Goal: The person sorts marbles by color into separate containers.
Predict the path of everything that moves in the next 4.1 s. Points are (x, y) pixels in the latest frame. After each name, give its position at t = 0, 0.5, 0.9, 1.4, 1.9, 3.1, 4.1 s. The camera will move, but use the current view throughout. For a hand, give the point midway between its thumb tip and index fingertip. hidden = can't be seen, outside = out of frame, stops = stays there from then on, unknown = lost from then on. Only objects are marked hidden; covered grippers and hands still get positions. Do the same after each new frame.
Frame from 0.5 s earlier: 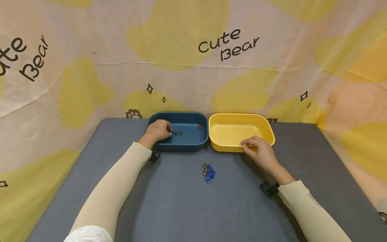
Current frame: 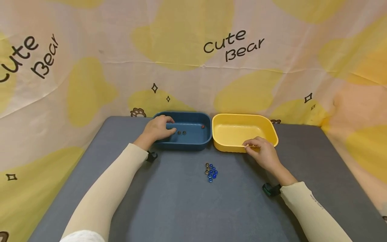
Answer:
amber glass marble: (173, 130) (168, 129) (162, 128) stops
left hand: (173, 127) (173, 129) (176, 133) (186, 140) (195, 148) (204, 164) (205, 165)

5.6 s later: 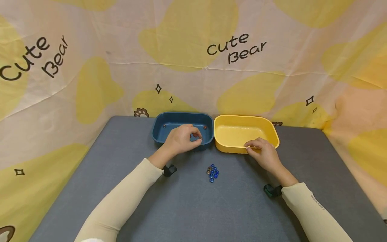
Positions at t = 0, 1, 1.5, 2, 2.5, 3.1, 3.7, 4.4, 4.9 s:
amber glass marble: (200, 139) (195, 132) (194, 132) (193, 132) (193, 132) (197, 130) (201, 127) stops
left hand: (198, 141) (193, 133) (192, 133) (191, 133) (192, 133) (192, 128) (192, 131) (195, 144) (202, 159)

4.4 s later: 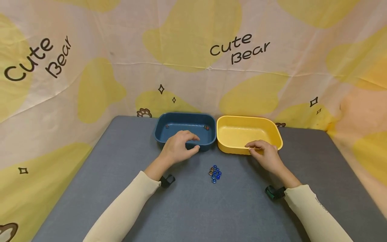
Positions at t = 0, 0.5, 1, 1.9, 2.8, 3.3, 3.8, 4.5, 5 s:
amber glass marble: (210, 173) (210, 173) (211, 173) (211, 173) (211, 172) (210, 171) (203, 160) (186, 136) (178, 133)
left hand: (197, 145) (205, 160) (210, 170) (209, 175) (208, 173) (207, 172) (200, 162) (184, 138) (175, 134)

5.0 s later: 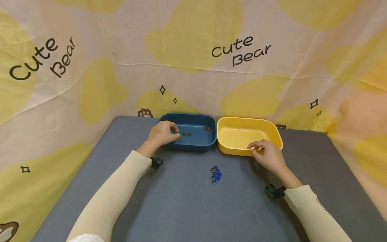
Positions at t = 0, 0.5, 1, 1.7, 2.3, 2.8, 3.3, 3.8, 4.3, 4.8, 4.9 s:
amber glass marble: (179, 134) (180, 134) (180, 134) (181, 134) hidden hidden (173, 126) stops
left hand: (176, 135) (177, 134) (178, 136) (178, 136) (178, 135) (185, 140) (199, 154) (209, 165) (212, 169) stops

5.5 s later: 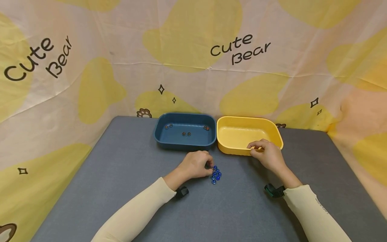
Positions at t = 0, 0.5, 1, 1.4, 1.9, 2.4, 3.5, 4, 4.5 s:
amber glass marble: (212, 168) (211, 157) (200, 143) (190, 134) (181, 131) (180, 132) (180, 133) hidden hidden
left hand: (210, 170) (208, 159) (198, 145) (187, 136) (179, 132) (178, 132) (178, 133) (177, 131) (180, 137)
right hand: (248, 150) (248, 150) (249, 150) (249, 150) (249, 150) (248, 150) (249, 150) (249, 147) (244, 156)

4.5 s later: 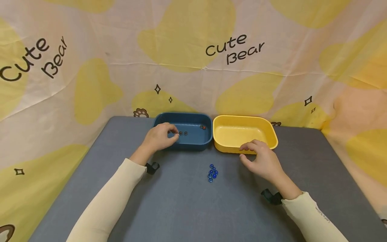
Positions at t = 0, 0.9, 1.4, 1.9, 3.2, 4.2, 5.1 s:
blue glass marble: (215, 176) (215, 176) (214, 176) (214, 176) (214, 176) (217, 167) (233, 138)
left hand: (176, 136) (179, 145) stops
right hand: (239, 155) (215, 176) (211, 178) (211, 178) (211, 178) (214, 168) (231, 140)

